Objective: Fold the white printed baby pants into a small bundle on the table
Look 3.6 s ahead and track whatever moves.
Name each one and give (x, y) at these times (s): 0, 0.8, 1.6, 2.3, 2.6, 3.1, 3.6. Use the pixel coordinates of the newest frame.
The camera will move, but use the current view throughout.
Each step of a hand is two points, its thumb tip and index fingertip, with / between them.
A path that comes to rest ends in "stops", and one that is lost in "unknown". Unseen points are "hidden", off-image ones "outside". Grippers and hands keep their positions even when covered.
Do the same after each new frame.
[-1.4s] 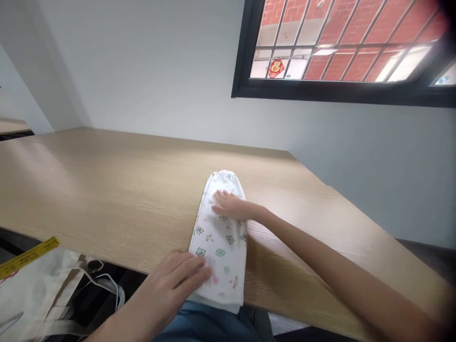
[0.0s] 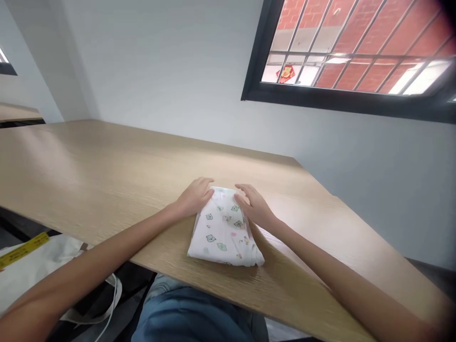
white printed baby pants: (224, 229) (217, 233) (235, 241) (228, 233) (225, 234) (232, 234) (228, 239)
left hand: (214, 191)/(217, 185) (212, 212)/(220, 198) (208, 230)/(211, 241) (205, 219)/(209, 209) (217, 228)/(218, 213) (211, 219)/(215, 211) (205, 252)/(206, 252)
right hand: (234, 196)/(231, 189) (234, 261)/(219, 234) (248, 252)/(238, 246) (243, 220)/(246, 199) (236, 238)/(230, 215) (259, 256)/(264, 245) (242, 216)/(239, 210)

